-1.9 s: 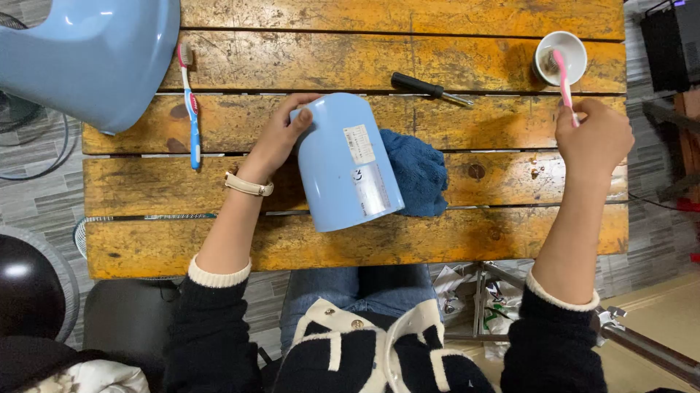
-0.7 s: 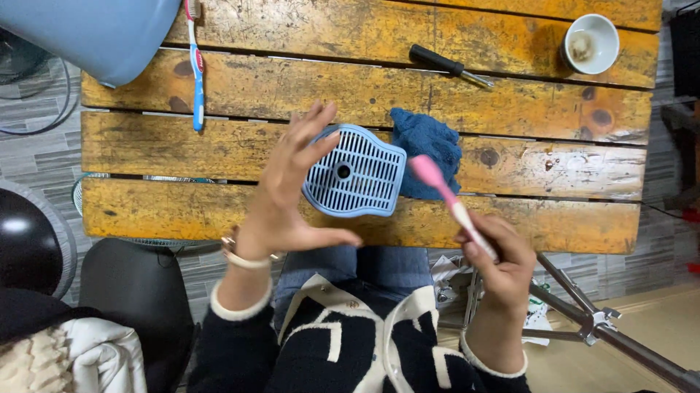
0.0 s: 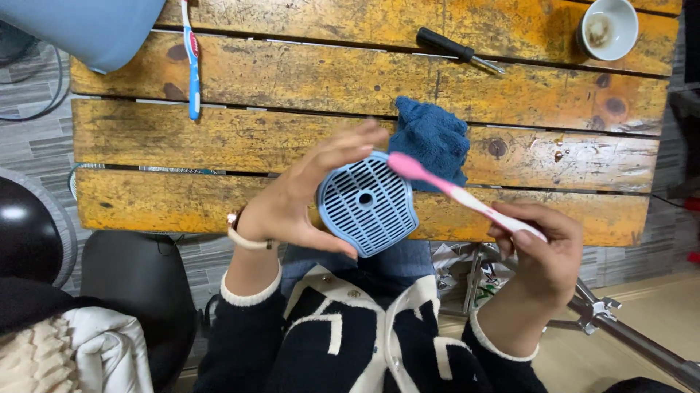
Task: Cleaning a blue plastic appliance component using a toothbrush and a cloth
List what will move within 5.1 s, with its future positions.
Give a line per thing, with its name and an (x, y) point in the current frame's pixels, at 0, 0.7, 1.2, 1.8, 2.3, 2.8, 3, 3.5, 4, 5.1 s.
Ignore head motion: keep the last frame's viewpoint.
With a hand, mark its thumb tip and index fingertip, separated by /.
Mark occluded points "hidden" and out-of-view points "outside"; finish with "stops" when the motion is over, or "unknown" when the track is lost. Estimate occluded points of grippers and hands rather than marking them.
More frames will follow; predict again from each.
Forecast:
light blue plastic fan motor cover: (366, 203) (373, 202) (372, 200) (369, 184) stops
pink and white toothbrush: (466, 199) (469, 206) (492, 187) (489, 182) (467, 195) (494, 181) (465, 194) (492, 181) (454, 194) (480, 195)
left hand: (359, 260)/(368, 152) (397, 255)/(336, 167) (398, 250)/(337, 165) (378, 241)/(352, 137) (376, 243)/(353, 138) (376, 243)/(352, 139) (374, 241)/(350, 140) (376, 248)/(349, 138) stops
right hand: (514, 234)/(502, 207) (517, 187)/(506, 194) (544, 164)/(531, 176) (539, 165)/(526, 175) (511, 181)/(498, 189) (546, 161)/(534, 172) (514, 180)/(503, 189) (547, 166)/(533, 170) (504, 181)/(494, 187) (540, 199)/(529, 192)

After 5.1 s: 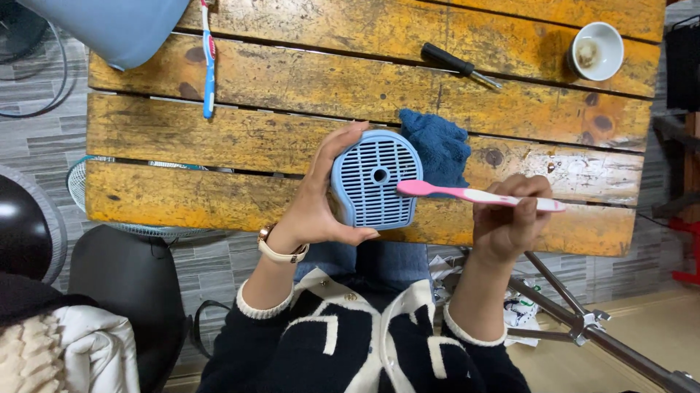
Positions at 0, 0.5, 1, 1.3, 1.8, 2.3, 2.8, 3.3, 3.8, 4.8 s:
light blue plastic fan motor cover: (376, 180) (378, 181) (378, 180) (378, 181) (378, 181) (381, 179) (378, 181) (381, 207) stops
pink and white toothbrush: (479, 196) (450, 201) (441, 200) (476, 194) (501, 187) (445, 264) (456, 254) (495, 257) (468, 245) (478, 252)
left hand: (381, 242)/(360, 136) (384, 240)/(362, 135) (383, 239)/(362, 136) (383, 241)/(362, 137) (381, 239)/(360, 136) (381, 229)/(361, 136) (377, 231)/(358, 138) (393, 281)/(351, 164) (408, 243)/(347, 173) (410, 242)/(351, 172)
right hand: (535, 201)/(525, 195) (498, 191)/(478, 193) (485, 188)/(469, 191) (523, 180)/(505, 184) (548, 189)/(532, 193) (456, 278)/(455, 286) (452, 281)/(453, 292) (520, 285)/(503, 259) (474, 247)/(473, 252) (487, 256)/(487, 257)

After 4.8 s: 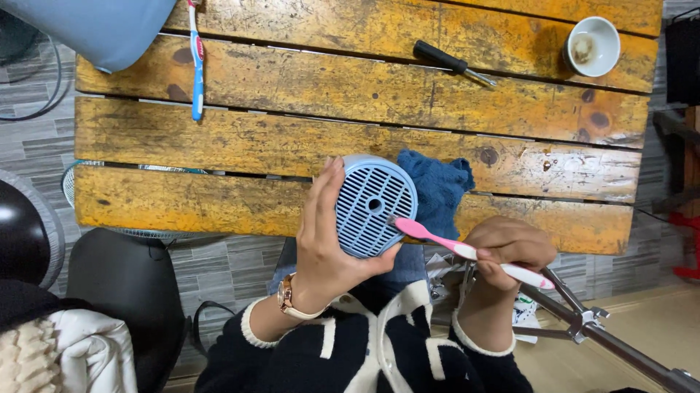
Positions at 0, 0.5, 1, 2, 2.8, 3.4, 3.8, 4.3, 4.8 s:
pink and white toothbrush: (471, 252) (463, 258) (453, 251) (513, 260) (440, 247) (437, 247) (481, 252) (472, 252) (423, 239)
left hand: (401, 242)/(339, 172) (402, 245)/(340, 171) (403, 246)/(342, 170) (399, 244)/(342, 173) (401, 243)/(348, 168) (400, 240)/(349, 165) stops
right hand: (481, 256)/(480, 257) (470, 260)/(470, 263) (460, 256)/(461, 255) (525, 272)/(521, 261) (453, 256)/(444, 244) (451, 253)/(443, 245) (494, 264)/(489, 254) (473, 254)/(470, 249) (430, 245)/(428, 242)

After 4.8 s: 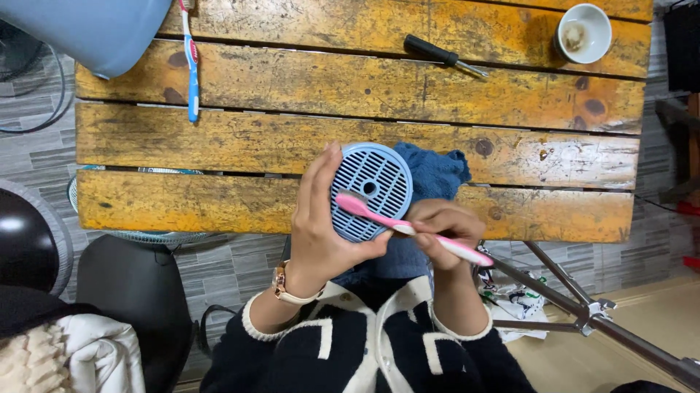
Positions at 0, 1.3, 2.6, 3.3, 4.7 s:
pink and white toothbrush: (413, 229) (465, 243) (483, 232) (480, 216) (487, 182)
left hand: (392, 230)/(336, 155) (391, 230)/(336, 157) (393, 229)/(339, 156) (394, 229)/(340, 154) (412, 227)/(350, 159)
right hand: (420, 234)/(418, 232) (445, 238)/(433, 234) (437, 211)/(451, 231) (460, 195)/(454, 217) (509, 160)/(486, 183)

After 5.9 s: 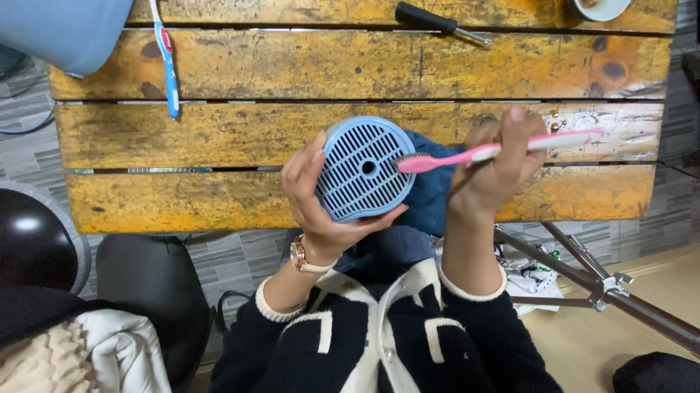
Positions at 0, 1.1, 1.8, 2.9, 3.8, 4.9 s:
pink and white toothbrush: (499, 150) (450, 253) (453, 245) (447, 227) (444, 255) (438, 229)
left hand: (403, 206)/(321, 156) (408, 204)/(338, 152) (408, 202)/(340, 150) (404, 200)/(340, 148) (402, 203)/(339, 148) (406, 200)/(346, 139)
right hand: (516, 119)/(505, 142) (440, 279)/(443, 267) (441, 265)/(437, 250) (441, 239)/(438, 242) (440, 277)/(435, 273) (438, 256)/(434, 252)

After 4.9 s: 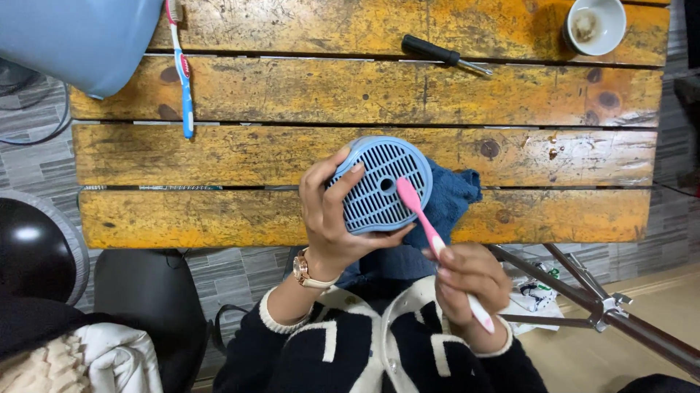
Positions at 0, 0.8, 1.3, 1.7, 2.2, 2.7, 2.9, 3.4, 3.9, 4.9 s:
light blue plastic fan motor cover: (384, 186) (382, 186) (382, 186) (382, 188) (383, 185) (383, 186) (382, 177) (371, 185) (345, 215) (385, 229)
pink and white toothbrush: (443, 253) (439, 271) (434, 291) (430, 274) (423, 274) (433, 292) (420, 270) (522, 232) (533, 233) (441, 165)
left hand: (413, 225)/(358, 167) (409, 229)/(357, 170) (409, 230)/(356, 170) (407, 232)/(356, 170) (407, 234)/(350, 172) (406, 236)/(349, 171) (408, 219)/(347, 164) (381, 222)/(315, 170) (347, 277)/(319, 244) (414, 289)/(350, 196)
right hand: (443, 279)/(439, 276) (442, 290)/(437, 292) (439, 311)/(431, 308) (439, 298)/(437, 289) (423, 288)/(432, 301) (435, 300)/(438, 316) (427, 281)/(432, 290) (559, 251)/(532, 235) (558, 243)/(550, 237) (426, 92)/(442, 44)

